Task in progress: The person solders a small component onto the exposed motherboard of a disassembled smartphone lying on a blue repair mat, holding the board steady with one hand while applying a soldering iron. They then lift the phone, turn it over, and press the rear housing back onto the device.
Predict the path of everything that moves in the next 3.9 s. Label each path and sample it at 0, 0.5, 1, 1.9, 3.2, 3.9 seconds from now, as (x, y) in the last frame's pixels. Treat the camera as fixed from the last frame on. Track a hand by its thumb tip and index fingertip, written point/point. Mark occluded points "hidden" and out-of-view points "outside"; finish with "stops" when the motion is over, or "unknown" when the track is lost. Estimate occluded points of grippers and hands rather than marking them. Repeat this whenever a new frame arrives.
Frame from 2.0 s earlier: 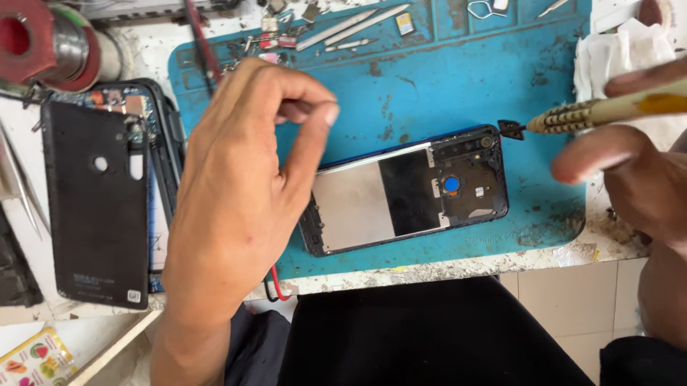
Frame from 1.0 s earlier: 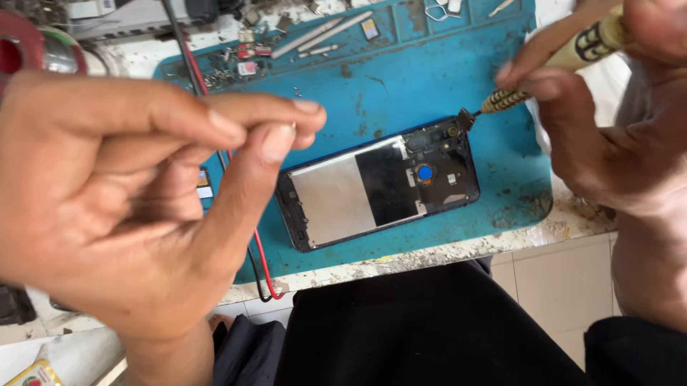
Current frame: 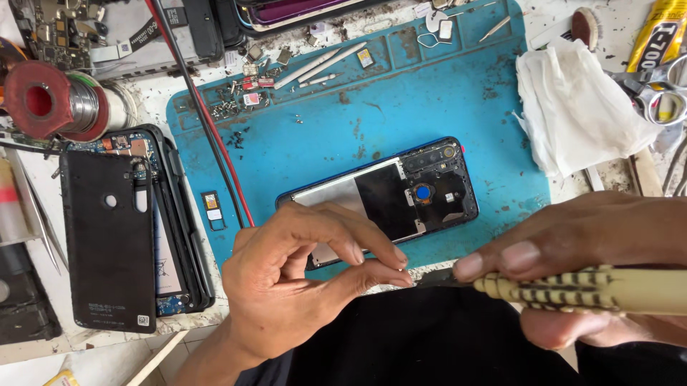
cream-handled screwdriver: (590, 291) (563, 299) (533, 290) (402, 180) (298, 224) (286, 228)
left hand: (389, 275)/(353, 249) (379, 276)/(341, 255) (359, 260)/(313, 244) (353, 307)/(315, 237) (343, 315)/(319, 249) (345, 311)/(320, 251)
right hand: (552, 307)/(526, 251) (529, 313)/(483, 254) (503, 300)/(453, 262) (443, 135)/(375, 178) (321, 266)/(293, 212) (296, 260)/(247, 216)

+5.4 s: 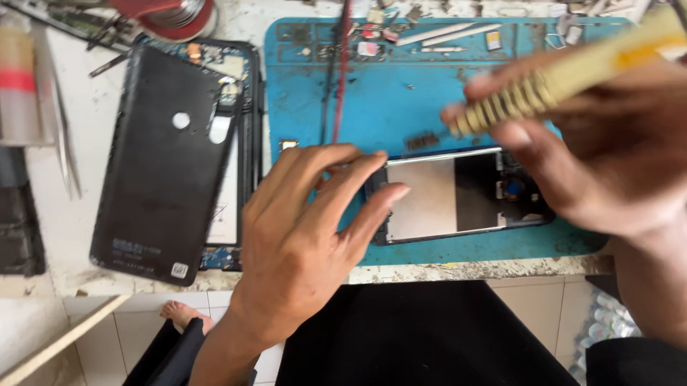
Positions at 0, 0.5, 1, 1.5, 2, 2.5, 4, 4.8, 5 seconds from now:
cream-handled screwdriver: (553, 86) (533, 134) (526, 181) (521, 165) (508, 187) (465, 202) (434, 225) (428, 227) (436, 184)
left hand: (403, 195)/(380, 156) (399, 194)/(385, 175) (391, 196)/(380, 176) (393, 200)/(382, 179) (398, 250)/(375, 179) (397, 251)/(377, 179) (401, 255)/(370, 129) (398, 254)/(371, 134) (402, 261)/(368, 131)
right hand: (502, 116)/(507, 78) (484, 162)/(470, 125) (483, 187)/(448, 151) (477, 193)/(461, 146) (466, 211)/(454, 169) (492, 213)/(463, 190) (399, 247)/(390, 222) (408, 259)/(407, 207) (435, 209)/(431, 174)

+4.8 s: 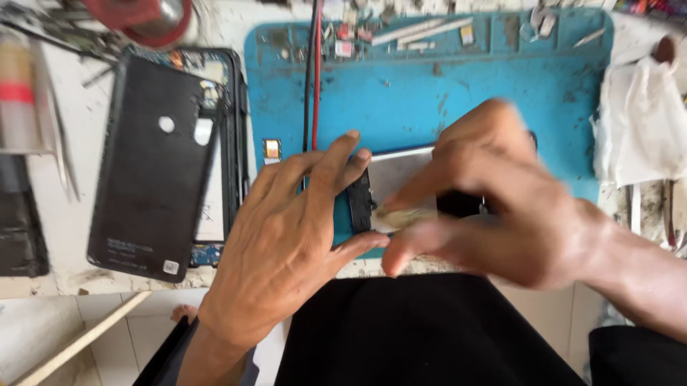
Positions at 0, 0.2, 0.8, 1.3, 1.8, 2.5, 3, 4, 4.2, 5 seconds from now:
cream-handled screwdriver: (399, 219) (412, 177) (467, 37) (489, 65) (495, 57) (524, 61) (543, 135) (495, 126) (469, 129) (431, 171)
left hand: (384, 248)/(349, 132) (387, 255)/(345, 128) (346, 165)/(327, 112) (388, 140)/(369, 125) (373, 136)/(368, 120) (369, 149)/(367, 134) (389, 180)/(348, 153) (386, 204)/(347, 142) (386, 250)/(374, 181) (394, 252)/(367, 181)
right hand: (381, 249)/(379, 200) (413, 202)/(406, 168) (460, 68)/(514, 18) (455, 95)/(459, 72) (470, 87)/(478, 78) (483, 103)/(490, 84) (479, 167)/(472, 123) (452, 154)/(461, 110) (434, 163)/(438, 123) (419, 186)/(399, 143)

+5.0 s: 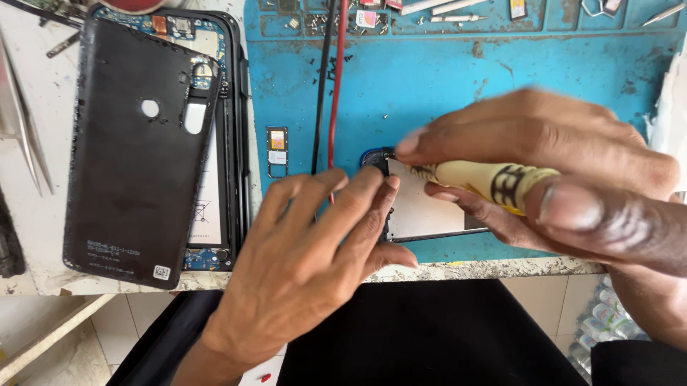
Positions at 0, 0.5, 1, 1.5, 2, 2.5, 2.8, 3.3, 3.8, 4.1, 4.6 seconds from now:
cream-handled screwdriver: (472, 177) (412, 175) (474, 110) (389, 87) (426, 106) (430, 128) (432, 76) (528, 219) (525, 294) (530, 290) (519, 265)
left hand: (411, 256)/(384, 177) (383, 229)/(380, 180) (382, 120)/(381, 95) (308, 121)/(298, 122) (353, 220)/(356, 209) (391, 242)/(370, 222) (390, 249)/(371, 244) (387, 261)/(373, 245) (382, 252)/(362, 238) (379, 241)/(353, 229) (371, 242)/(344, 226)
right hand: (453, 192)/(438, 142) (403, 172)/(413, 126) (427, 151)/(557, 56) (386, 172)/(436, 58) (411, 161)/(468, 60) (416, 177)/(453, 82) (431, 159)/(494, 25) (508, 257)/(494, 206) (492, 314)/(436, 242) (595, 309)/(461, 249) (615, 293)/(460, 229)

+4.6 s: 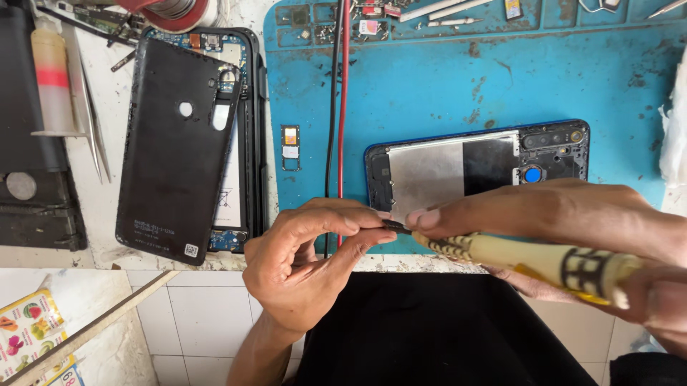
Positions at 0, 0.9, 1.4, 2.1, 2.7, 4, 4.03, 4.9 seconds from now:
cream-handled screwdriver: (515, 255) (538, 185) (480, 187) (475, 253) (440, 222) (448, 218) (443, 215) (410, 241)
blue smartphone with open back: (476, 174) (475, 177) (480, 165) (483, 160) (474, 167) stops
left hand: (378, 234)/(349, 216) (399, 250)/(379, 147) (392, 240)/(386, 167) (399, 236)/(402, 192) (424, 251)/(384, 183) (400, 239)/(399, 143) (400, 238)/(400, 143) (399, 239)/(394, 140)
right hand: (598, 276)/(464, 224) (527, 215)/(477, 177) (583, 146)/(462, 186) (523, 280)/(464, 210) (446, 246)/(449, 201) (475, 242)/(463, 199) (475, 245)/(462, 203) (382, 292)/(390, 219)

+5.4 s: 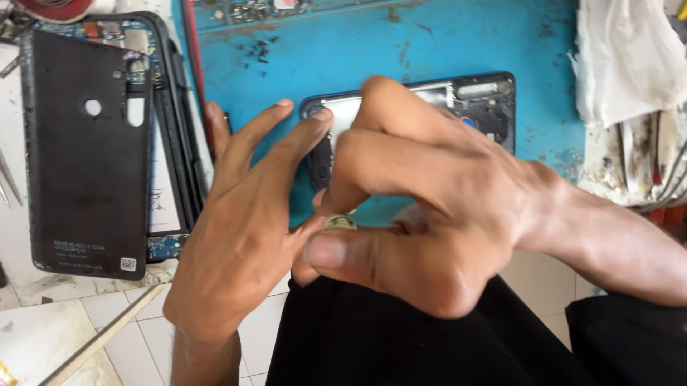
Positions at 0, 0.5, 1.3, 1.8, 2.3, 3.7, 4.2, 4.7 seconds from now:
cream-handled screwdriver: (339, 223) (287, 198) (633, 32) (594, 66) stops
blue smartphone with open back: (410, 131) (410, 131) (424, 133) (399, 163) (328, 156) (365, 183) (349, 178) (360, 177)
left hand: (351, 213)/(321, 125) (319, 209)/(323, 169) (414, 191)/(419, 79) (387, 192)/(375, 146) (377, 191)/(313, 117) (421, 223)/(419, 177) (409, 225)/(405, 170) (411, 214)/(412, 169)
right hand: (356, 240)/(373, 220) (309, 239)/(283, 198) (612, 84)/(671, 37) (603, 161)/(651, 140) (438, 227)/(434, 191) (456, 202)/(478, 140) (455, 200)/(477, 132) (451, 189)/(472, 120)

